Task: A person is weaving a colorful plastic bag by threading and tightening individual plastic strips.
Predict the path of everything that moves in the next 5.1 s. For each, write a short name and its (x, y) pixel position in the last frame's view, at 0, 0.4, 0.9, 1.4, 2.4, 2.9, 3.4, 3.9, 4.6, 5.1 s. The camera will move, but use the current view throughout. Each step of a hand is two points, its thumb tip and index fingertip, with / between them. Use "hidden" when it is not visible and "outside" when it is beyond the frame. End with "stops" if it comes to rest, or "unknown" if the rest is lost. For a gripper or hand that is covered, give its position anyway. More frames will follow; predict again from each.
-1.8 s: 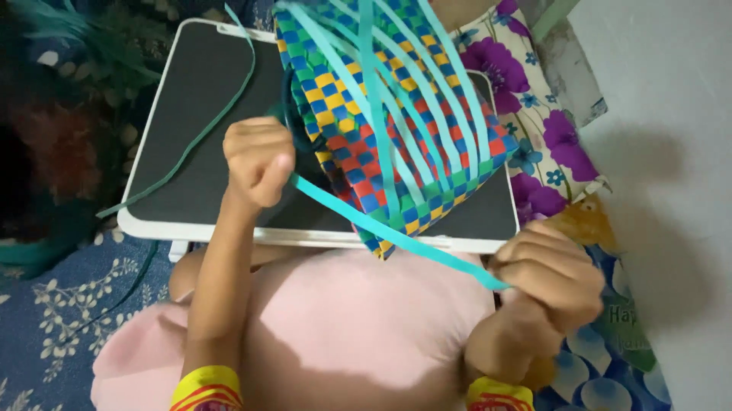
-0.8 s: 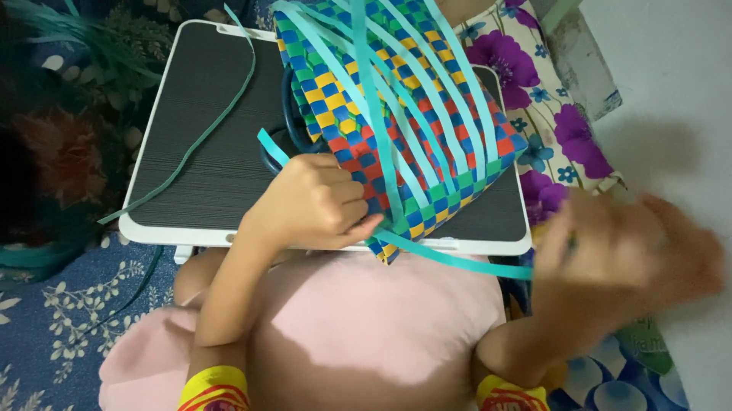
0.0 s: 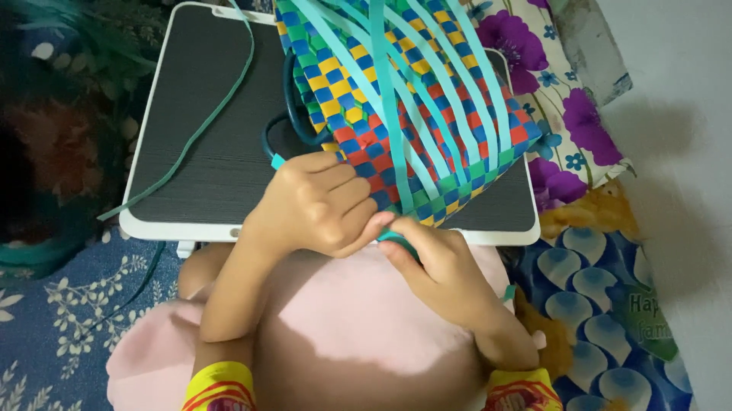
teal plastic strip: (397, 239) (430, 234) (452, 236) (480, 242) (479, 232) (477, 238) (476, 228) (474, 234) (475, 228) (467, 220)
left hand: (392, 215)/(351, 217) (387, 211)/(317, 201) (353, 217)/(318, 211) (389, 210)/(377, 200) (363, 161)/(331, 143) (376, 156)/(358, 201) (409, 210)/(420, 186) (410, 213)/(418, 201) (406, 209)/(413, 200) (406, 221)/(414, 216)
right hand: (387, 243)/(387, 217) (420, 234)/(418, 238) (454, 237)/(461, 245) (395, 216)/(397, 231) (419, 230)/(433, 261) (444, 245)/(458, 271) (446, 239)/(448, 264) (438, 242)/(441, 270) (433, 232)/(431, 258) (438, 229)/(442, 259)

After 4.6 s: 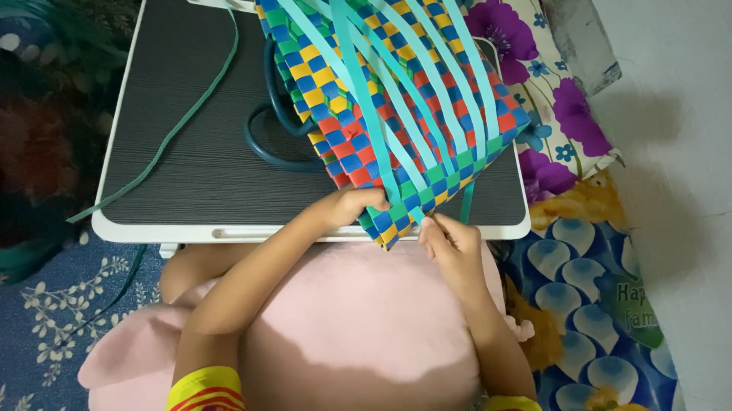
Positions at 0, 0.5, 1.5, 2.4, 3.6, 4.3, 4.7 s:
teal plastic strip: (464, 217) (456, 209) (455, 209) (455, 211) (446, 218) (453, 189) (478, 156)
left hand: (395, 199)/(403, 190) (397, 211)/(404, 206) (396, 212)/(402, 209) (402, 201)/(410, 191) (388, 147)/(412, 146) (399, 161)/(418, 155) (403, 169)/(419, 157)
right hand: (423, 222)/(422, 248) (428, 218)/(432, 249) (427, 219)/(434, 247) (427, 221)/(435, 251) (416, 215)/(418, 193) (417, 191)/(419, 187) (432, 162)/(430, 160)

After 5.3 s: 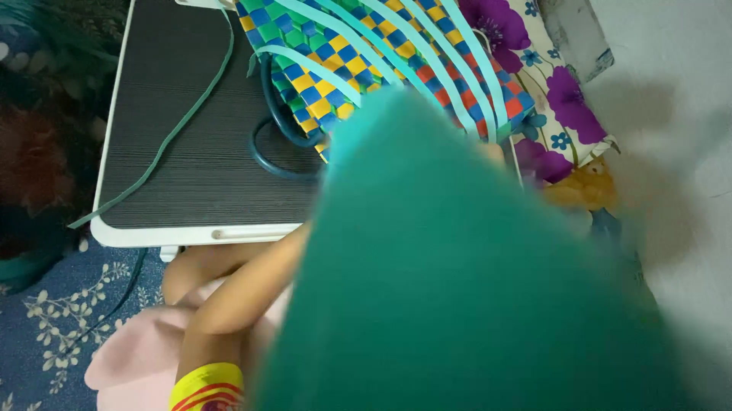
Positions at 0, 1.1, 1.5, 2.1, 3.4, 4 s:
teal plastic strip: hidden (433, 168) (435, 188) (451, 155) (442, 178) (430, 184)
right hand: (438, 163)/(437, 167) (423, 159)/(415, 159) (431, 176)/(418, 176) (417, 154)/(411, 151) (419, 159)/(416, 174) (425, 185)/(413, 181)

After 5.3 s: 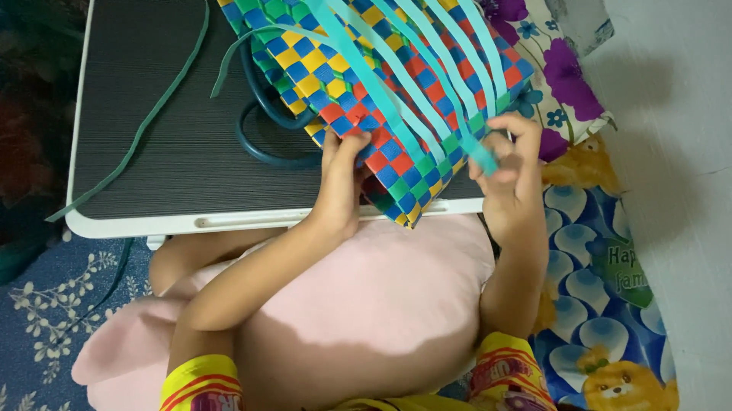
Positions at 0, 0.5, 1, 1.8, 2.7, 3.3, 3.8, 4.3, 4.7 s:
teal plastic strip: (480, 156) (444, 198) (415, 230) (462, 225) (494, 231) (493, 232) (488, 248) stops
left hand: (378, 124)/(360, 111) (362, 137)/(362, 122) (375, 136)/(372, 117) (377, 140)/(381, 130) (381, 131)/(395, 124) (381, 135)/(389, 129) stops
right hand: (501, 165)/(487, 127) (503, 224)/(515, 267) (429, 220)/(431, 227) (442, 212)/(452, 235) (442, 204)/(450, 235) (441, 208)/(454, 239) (414, 209)/(434, 246) (419, 213)/(432, 252) (423, 207)/(432, 246)

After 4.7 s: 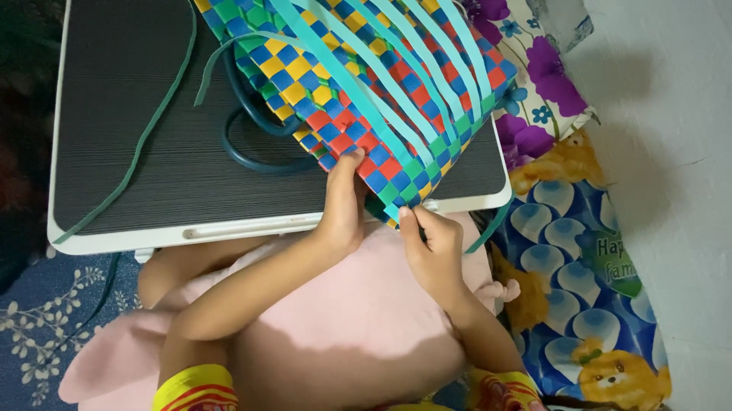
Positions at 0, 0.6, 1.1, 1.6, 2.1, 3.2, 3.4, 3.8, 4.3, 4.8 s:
teal plastic strip: (471, 249) (473, 249) (479, 244) (485, 236) (483, 238) (480, 238) (495, 230) (485, 238) (431, 223) (434, 226)
left hand: (363, 140)/(373, 133) (364, 141)/(374, 134) (360, 140)/(372, 130) (367, 136)/(379, 147) (394, 167)/(391, 195) (393, 167)/(389, 204) (389, 169)/(385, 203) (395, 174)/(389, 208) (388, 170)/(398, 178) (384, 170)/(396, 157)
right hand: (408, 207)/(418, 245) (412, 205)/(427, 246) (423, 203)/(437, 240) (429, 202)/(443, 239) (427, 200)/(434, 236) (420, 194)/(421, 224) (436, 211)/(433, 237) (428, 208)/(419, 237) (429, 218)/(435, 246) (434, 223)/(442, 247)

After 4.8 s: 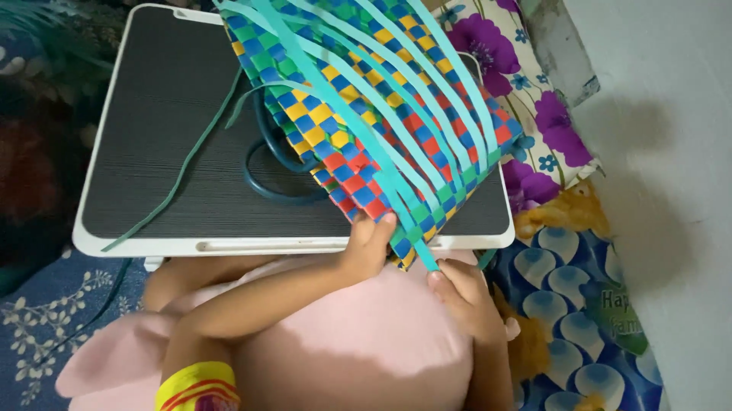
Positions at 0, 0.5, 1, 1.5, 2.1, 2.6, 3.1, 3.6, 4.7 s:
multicolored woven plastic bag: (368, 119) (367, 124) (368, 122) (362, 87) (362, 88) (365, 92) (363, 91) (361, 86) (357, 91)
teal plastic strip: (435, 269) (442, 275) (417, 246) (379, 190) (359, 194) (358, 198) (366, 188) (364, 181) (346, 145)
left hand: (390, 212)/(403, 199) (401, 212)/(398, 240) (381, 204)/(379, 233) (354, 167)/(363, 201) (330, 136)/(335, 163) (324, 137)/(333, 160) (340, 144)/(345, 177) (341, 146)/(342, 179) (342, 162)/(346, 185)
right hand: (435, 267)/(441, 291) (447, 275)/(450, 305) (430, 253)/(433, 278) (400, 217)/(399, 236) (395, 262)/(394, 274) (375, 251)/(383, 262) (375, 213)/(370, 226) (379, 227)/(376, 238) (387, 241)/(389, 241)

